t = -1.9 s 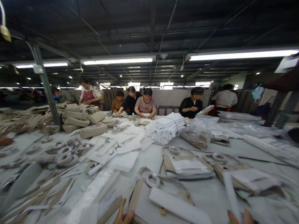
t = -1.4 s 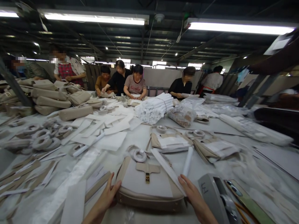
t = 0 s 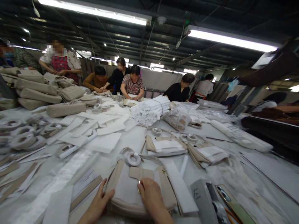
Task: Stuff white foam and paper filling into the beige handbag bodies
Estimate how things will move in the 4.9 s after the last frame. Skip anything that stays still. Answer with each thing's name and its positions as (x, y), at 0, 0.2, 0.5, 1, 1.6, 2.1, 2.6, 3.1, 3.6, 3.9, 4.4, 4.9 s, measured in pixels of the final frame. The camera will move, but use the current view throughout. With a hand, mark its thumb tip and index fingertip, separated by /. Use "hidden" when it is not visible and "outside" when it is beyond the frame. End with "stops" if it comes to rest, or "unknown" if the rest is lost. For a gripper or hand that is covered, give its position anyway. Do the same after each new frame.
beige handbag with gold clasp and coiled strap: (139, 187) (139, 189) (140, 187) (138, 185) (133, 185) (128, 190) (139, 171) (140, 159) (136, 155) (137, 152) (136, 167) (132, 177)
beige handbag wrapped in white foam: (165, 146) (165, 146) (165, 146) (165, 146) (165, 146) (165, 146) (167, 146) (170, 139) stops
left hand: (112, 184)/(106, 179) (111, 184)/(105, 179) (113, 180)/(106, 174) (107, 180)/(101, 166) unknown
right hand: (140, 185)/(140, 189) (150, 171)/(148, 172) (163, 168)/(164, 171) (160, 165)/(161, 169) (155, 167)/(156, 169) (153, 172)/(155, 174) (160, 153)/(157, 147) (165, 144)/(161, 139) (153, 148)/(150, 149) (157, 150)/(150, 148) (156, 150)/(149, 145) (150, 163)/(152, 156)

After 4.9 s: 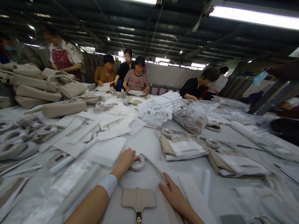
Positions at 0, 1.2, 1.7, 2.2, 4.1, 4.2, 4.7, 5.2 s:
beige handbag with gold clasp and coiled strap: (139, 205) hidden (138, 159) stops
tied bundle of white foam rolls: (160, 109) (160, 109) (160, 109) (161, 110) (134, 98) (127, 106) (122, 108) (120, 109)
left hand: (138, 158)/(134, 156) (113, 162)/(115, 158) (128, 150)/(129, 148) unknown

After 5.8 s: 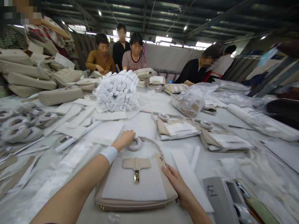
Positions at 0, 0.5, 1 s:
left hand: (135, 139)/(133, 136) (133, 135)/(132, 128) (122, 208)/(130, 181)
right hand: (163, 166)/(162, 163) (162, 167)/(162, 164) (174, 172)/(171, 169)

